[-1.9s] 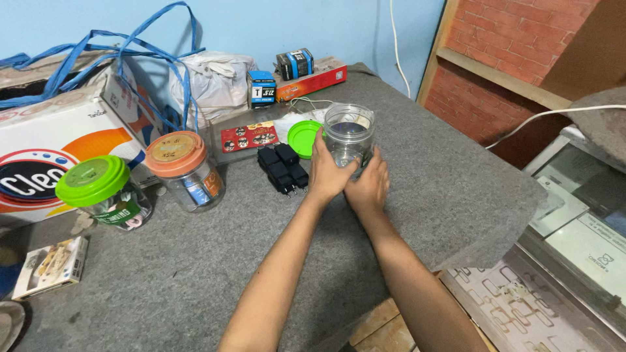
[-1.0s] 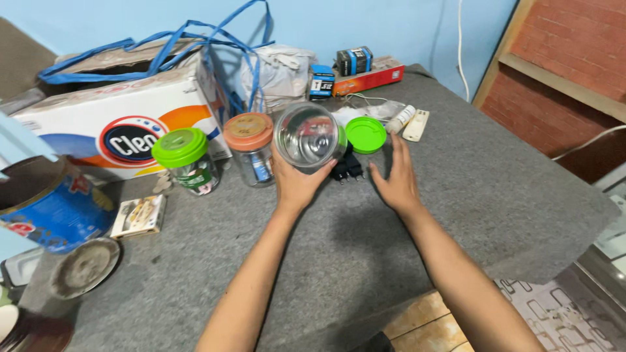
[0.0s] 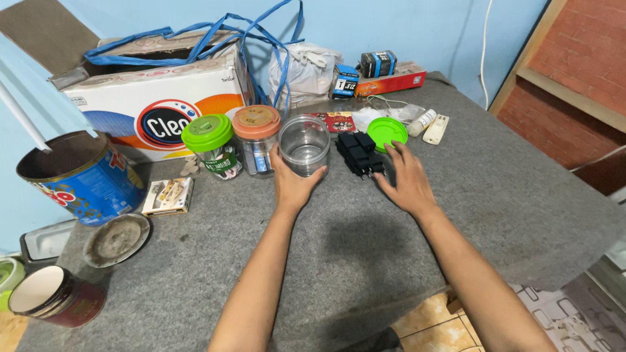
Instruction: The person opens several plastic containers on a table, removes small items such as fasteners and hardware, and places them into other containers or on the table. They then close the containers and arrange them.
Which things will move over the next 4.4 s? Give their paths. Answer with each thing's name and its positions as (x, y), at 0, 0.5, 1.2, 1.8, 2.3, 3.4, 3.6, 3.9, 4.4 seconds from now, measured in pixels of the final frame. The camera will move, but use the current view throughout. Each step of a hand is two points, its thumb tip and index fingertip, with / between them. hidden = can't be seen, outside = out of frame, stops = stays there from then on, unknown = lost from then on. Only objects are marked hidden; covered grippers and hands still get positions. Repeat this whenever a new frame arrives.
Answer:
clear plastic jar: (304, 147) (323, 144) (330, 150) (326, 153) (328, 153) (325, 152) (325, 153) (326, 151) (333, 152)
black charger plug: (360, 161) (360, 161) (363, 158) (328, 169) (326, 168) (321, 162) (321, 163) (322, 161) hidden
black charger plug: hidden hidden hidden hidden hidden (352, 170) (355, 168) (354, 165) (328, 158)
left hand: (325, 169)/(277, 141) (338, 170)/(297, 130) (335, 173)/(306, 131) (328, 173)/(304, 133) (323, 173)/(306, 134) (332, 170)/(298, 132) (332, 171)/(298, 133) (333, 170)/(299, 132) (329, 170)/(310, 135)
right hand: (377, 176)/(389, 144) (354, 156)/(360, 144) (352, 157)/(371, 139) (326, 182)/(328, 162) (320, 186)/(331, 163) (344, 177)/(356, 158) (346, 170)/(355, 159) (345, 170)/(354, 157) (329, 171)/(331, 154)

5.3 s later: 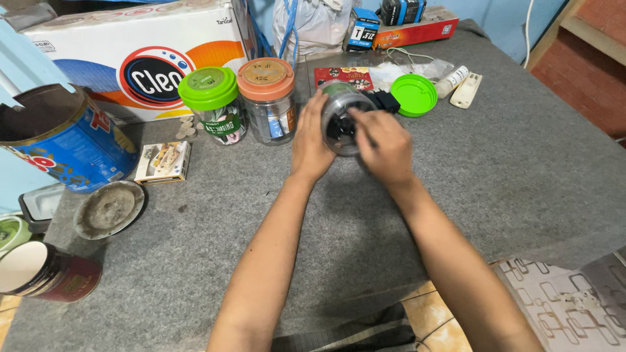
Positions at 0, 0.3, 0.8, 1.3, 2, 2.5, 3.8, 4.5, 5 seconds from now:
black charger plug: hidden (382, 125) (391, 125) (377, 132) (346, 121) (338, 127) (340, 117) (336, 120) (335, 116)
left hand: (346, 142)/(324, 95) (345, 137)/(310, 91) (347, 141)/(314, 94) (351, 139)/(308, 91) (346, 140)/(314, 93) (339, 139)/(317, 94) (338, 141)/(317, 94) (346, 141)/(312, 92) (346, 137)/(305, 93)
right hand: (359, 128)/(354, 111) (368, 125)/(378, 104) (388, 135)/(408, 120) (366, 144)/(392, 134) (346, 140)/(358, 113) (334, 141)/(334, 112) (333, 146)/(327, 131) (356, 123)/(355, 111) (369, 138)/(378, 102)

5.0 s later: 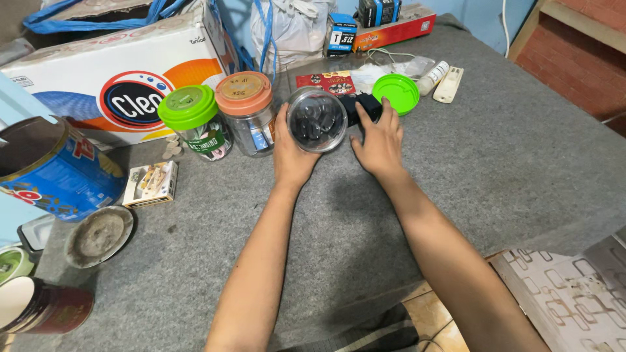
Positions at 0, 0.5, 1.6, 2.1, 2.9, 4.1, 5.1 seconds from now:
black charger plug: (349, 107) (358, 127) (332, 122) (327, 120) (336, 128) (336, 128) (330, 127)
left hand: (329, 142)/(283, 102) (331, 146)/(290, 104) (329, 142)/(289, 102) (329, 143)/(294, 100) stops
right hand: (353, 140)/(359, 104) (349, 139)/(356, 115) (331, 142)/(341, 117) (327, 135)/(333, 106) (332, 140)/(340, 126) (332, 139)/(337, 116) (334, 138)/(335, 124)

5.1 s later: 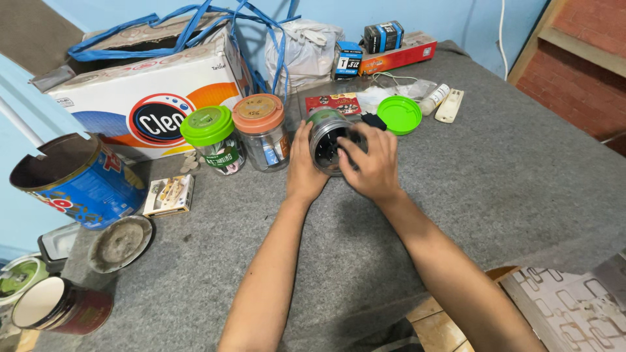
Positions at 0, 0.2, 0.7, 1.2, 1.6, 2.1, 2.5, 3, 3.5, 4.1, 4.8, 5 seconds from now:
black charger plug: (374, 122) (374, 122) (374, 122) (374, 122) (374, 122) (374, 122) (374, 122) (373, 127) (374, 129) (349, 133) (342, 138) (340, 136)
left hand: (339, 161)/(309, 122) (326, 158)/(310, 121) (322, 157)/(314, 122) (322, 157)/(313, 123) (320, 152)/(314, 121) (323, 156)/(313, 122) (338, 163)/(302, 120) (338, 163)/(301, 122) (343, 160)/(305, 118) (339, 160)/(300, 119) (330, 157)/(311, 120) (329, 155)/(308, 120)
right hand: (342, 155)/(343, 142) (322, 169)/(325, 148) (315, 172)/(330, 145) (315, 173)/(326, 146) (313, 174)/(320, 146) (315, 172)/(320, 143) (375, 138)/(382, 118) (361, 152)/(367, 127) (372, 151)/(367, 135) (354, 149)/(352, 142) (323, 155)/(325, 139) (324, 156)/(322, 142)

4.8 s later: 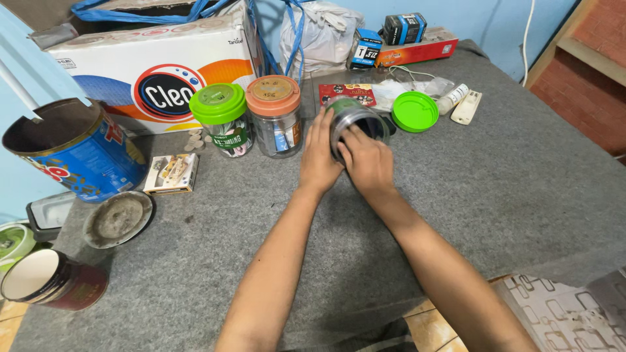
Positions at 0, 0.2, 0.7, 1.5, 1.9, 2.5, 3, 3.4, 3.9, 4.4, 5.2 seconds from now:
black charger plug: (360, 130) (358, 127) (358, 125) (360, 128) hidden hidden hidden hidden hidden hidden (347, 117)
left hand: (344, 148)/(330, 107) (343, 146)/(326, 108) (345, 150)/(324, 107) (340, 144)/(330, 107) (344, 145)/(334, 109) (344, 146)/(330, 109) (343, 144)/(331, 108) (345, 152)/(329, 108) (344, 152)/(330, 109) (340, 145)/(328, 107) (343, 147)/(316, 108)
right hand: (339, 145)/(342, 129) (340, 147)/(339, 132) (343, 148)/(336, 137) (328, 154)/(354, 123) (326, 156)/(349, 131) (326, 158)/(351, 126) (326, 156)/(354, 126) (328, 160)/(349, 126) (326, 161)/(342, 133) (329, 160)/(342, 131) (338, 151)/(345, 132)

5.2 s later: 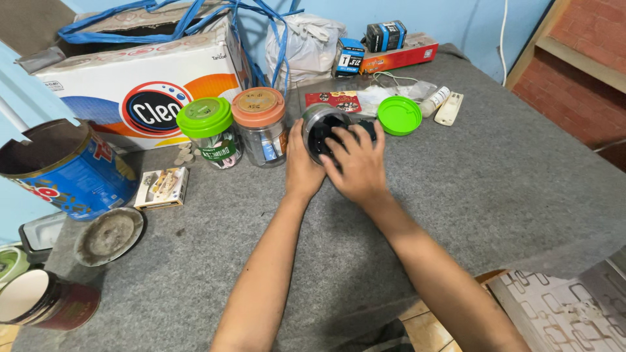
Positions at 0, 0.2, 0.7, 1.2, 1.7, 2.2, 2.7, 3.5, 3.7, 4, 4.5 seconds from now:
clear plastic jar: (329, 133) (328, 136) (332, 139) (328, 136) (327, 136) (328, 136) (329, 137) (336, 140) (339, 141) (337, 139) (329, 139)
black charger plug: (367, 128) (367, 128) (367, 128) (375, 130) (363, 137) (365, 132) (335, 144) (332, 144) (335, 148) (335, 144) (327, 142)
right hand: (322, 159)/(328, 140) (369, 137)/(372, 121) (350, 162)/(359, 135) (352, 159)/(362, 131) (353, 159)/(361, 146) (359, 142)/(368, 121) (340, 159)/(341, 142) (331, 146)/(341, 131) (330, 144)/(339, 131) (321, 156)/(327, 137) (334, 156)/(330, 140)

